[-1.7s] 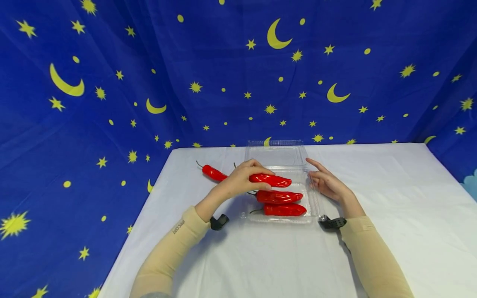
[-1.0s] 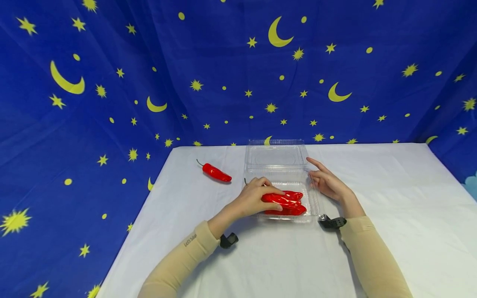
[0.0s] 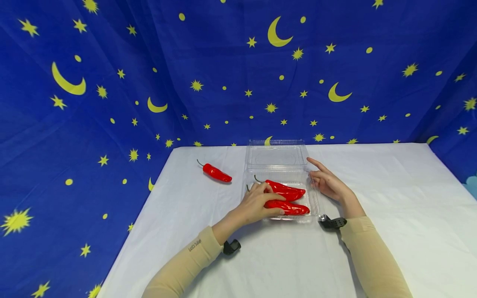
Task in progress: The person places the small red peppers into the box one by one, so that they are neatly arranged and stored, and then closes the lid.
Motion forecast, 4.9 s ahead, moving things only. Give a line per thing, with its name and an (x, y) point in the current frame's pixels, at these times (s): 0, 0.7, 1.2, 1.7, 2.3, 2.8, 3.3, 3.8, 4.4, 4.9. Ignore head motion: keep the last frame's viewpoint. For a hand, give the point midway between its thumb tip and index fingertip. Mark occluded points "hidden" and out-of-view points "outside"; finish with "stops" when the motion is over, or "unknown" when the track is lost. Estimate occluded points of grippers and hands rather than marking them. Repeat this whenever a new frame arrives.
left hand: (283, 207) (279, 201) (274, 194) (257, 173) (230, 158) (221, 162) (219, 168) (220, 171) (220, 176) (220, 177)

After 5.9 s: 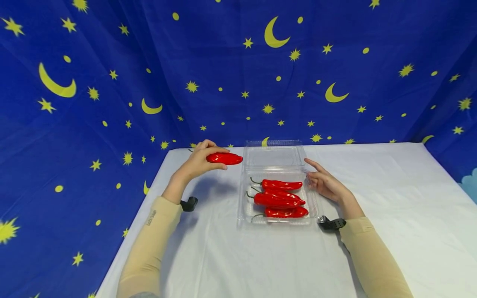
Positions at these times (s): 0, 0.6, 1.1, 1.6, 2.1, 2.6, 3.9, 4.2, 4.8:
red chili pepper: (224, 158) (261, 170) (280, 188) (282, 188) (282, 188) (282, 188) (279, 185) stops
left hand: (226, 160) (262, 172) (280, 190) (283, 189) (283, 190) (283, 190) (269, 177) (248, 157) (234, 157)
right hand: (306, 166) (306, 166) (306, 166) (306, 166) (306, 166) (306, 167) (309, 166) (319, 164) (315, 163)

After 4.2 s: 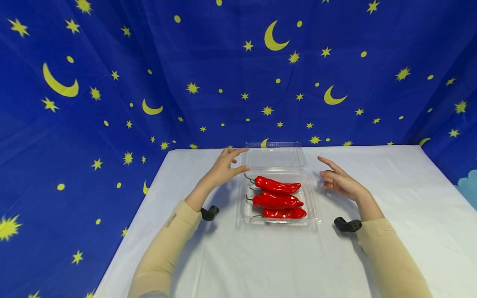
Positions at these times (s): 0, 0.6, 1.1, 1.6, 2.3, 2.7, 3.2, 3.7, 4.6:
clear plastic clamshell box: (277, 190) (277, 190) (277, 190) (275, 184) (275, 183) (277, 190) (277, 196) stops
left hand: (247, 158) (234, 158) (240, 169) (240, 167) (238, 170) (237, 174) (236, 177) (237, 181) (236, 202)
right hand: (318, 165) (314, 164) (308, 170) (308, 167) (306, 169) (306, 173) (309, 176) (313, 185) (320, 207)

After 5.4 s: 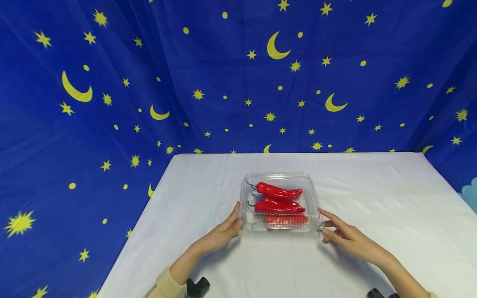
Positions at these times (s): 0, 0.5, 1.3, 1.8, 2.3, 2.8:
clear plastic clamshell box: (279, 202) (279, 195) (279, 191) stops
left hand: (240, 214) (240, 202) (242, 195) stops
right hand: (320, 221) (317, 207) (314, 201) (314, 202) (314, 200) (314, 197)

